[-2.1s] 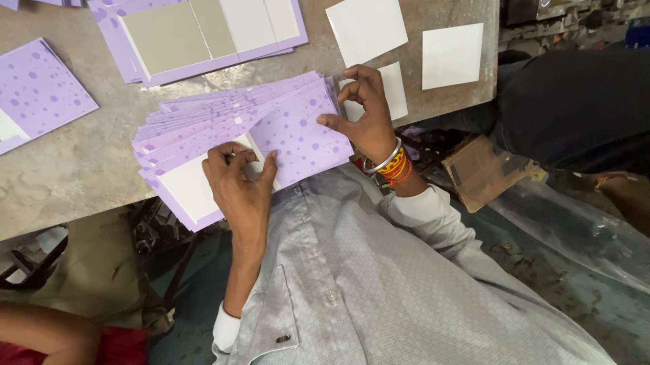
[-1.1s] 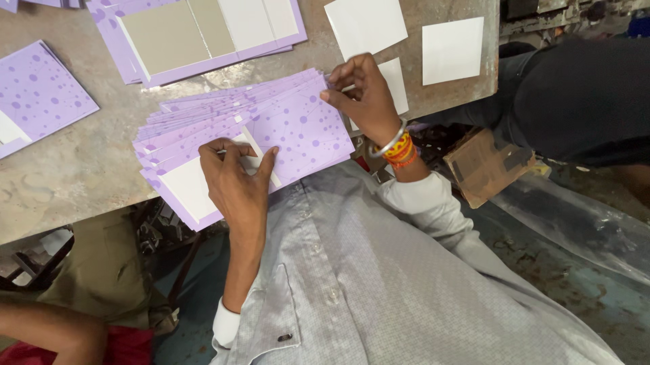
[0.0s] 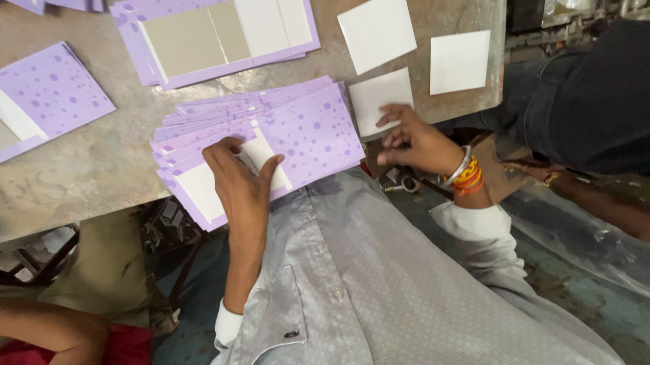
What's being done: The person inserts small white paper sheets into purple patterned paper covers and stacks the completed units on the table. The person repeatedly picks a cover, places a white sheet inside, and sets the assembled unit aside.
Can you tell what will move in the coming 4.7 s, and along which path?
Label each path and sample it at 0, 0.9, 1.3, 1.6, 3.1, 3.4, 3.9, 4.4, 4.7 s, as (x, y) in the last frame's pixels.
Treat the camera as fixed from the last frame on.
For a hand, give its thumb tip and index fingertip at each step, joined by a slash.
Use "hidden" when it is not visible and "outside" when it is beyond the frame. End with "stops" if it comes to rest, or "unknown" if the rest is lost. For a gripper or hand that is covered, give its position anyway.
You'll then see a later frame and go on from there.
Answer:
purple cover with grey and white panels: (223, 33) (252, 19) (267, 148) (279, 168) (257, 165) (261, 180) (267, 164) (234, 205) (234, 205)
purple dotted sheet with white back: hidden hidden hidden hidden outside outside outside (291, 119) (273, 171)
left hand: (281, 159)/(237, 144) (191, 147)/(115, 132) (192, 196)/(126, 171) (231, 223)/(164, 196) (185, 198)/(125, 199) (172, 203)/(131, 208) (197, 184)/(156, 177) (288, 191)/(232, 140) (245, 190)/(242, 179)
right hand: (380, 155)/(383, 109) (354, 26)/outside (377, 136)/(409, 67) (365, 139)/(385, 84) outside outside outside (306, 85)/(321, 73) (293, 155)/(301, 145)

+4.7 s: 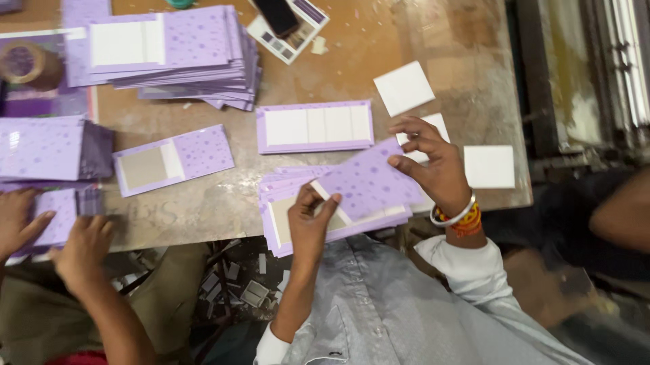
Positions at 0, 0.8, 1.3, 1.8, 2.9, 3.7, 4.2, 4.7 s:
purple dotted sheet with white back: (366, 182) (367, 191) (362, 198) (363, 197) (364, 200) (363, 200) (363, 198) (368, 196)
left hand: (338, 198)/(337, 191) (343, 197)/(335, 196) (339, 203)/(329, 205) (341, 203)/(329, 204) (342, 204)/(331, 205) (343, 204)/(328, 203) (344, 203)/(318, 187) (346, 203)/(320, 186)
right hand: (391, 164)/(399, 156) (405, 198)/(412, 195) (391, 200)/(400, 197) (391, 200)/(402, 194) (393, 202)/(405, 181) (397, 200)/(406, 179) (387, 170)/(402, 155) (399, 206)/(413, 176)

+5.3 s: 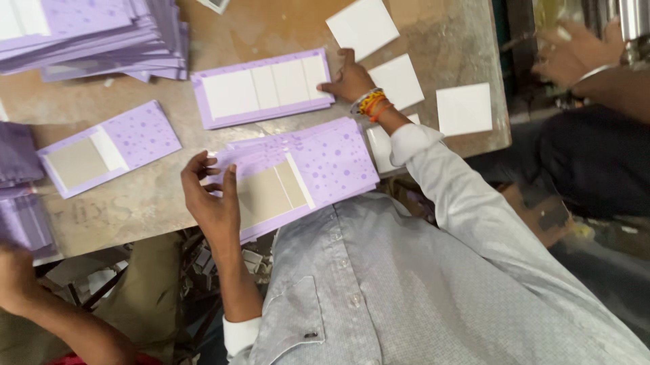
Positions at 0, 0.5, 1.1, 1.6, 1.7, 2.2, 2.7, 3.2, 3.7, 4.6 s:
purple cover with white panels: (264, 87) (290, 54) (290, 175) (283, 173) (283, 177) (283, 174) (267, 179) stops
purple dotted sheet with white back: (464, 108) (464, 108) (464, 108) (464, 108) (464, 108) (470, 118) (349, 159) (310, 162) stops
left hand: (235, 168)/(208, 154) (210, 175)/(179, 164) (235, 221)/(175, 207) (209, 210)/(170, 201) (220, 205)/(178, 199) (247, 198)/(217, 187) (330, 199)/(315, 171) (289, 178)/(282, 179) stops
right hand: (322, 88)/(341, 52) (355, 54)/(374, 15) (358, 159)/(380, 117) (505, 119)/(489, 91) (503, 114)/(482, 96) (514, 110)/(524, 113) (385, 163)/(391, 154) (338, 157)/(348, 154) (338, 156)/(347, 152) (340, 156)/(356, 136)

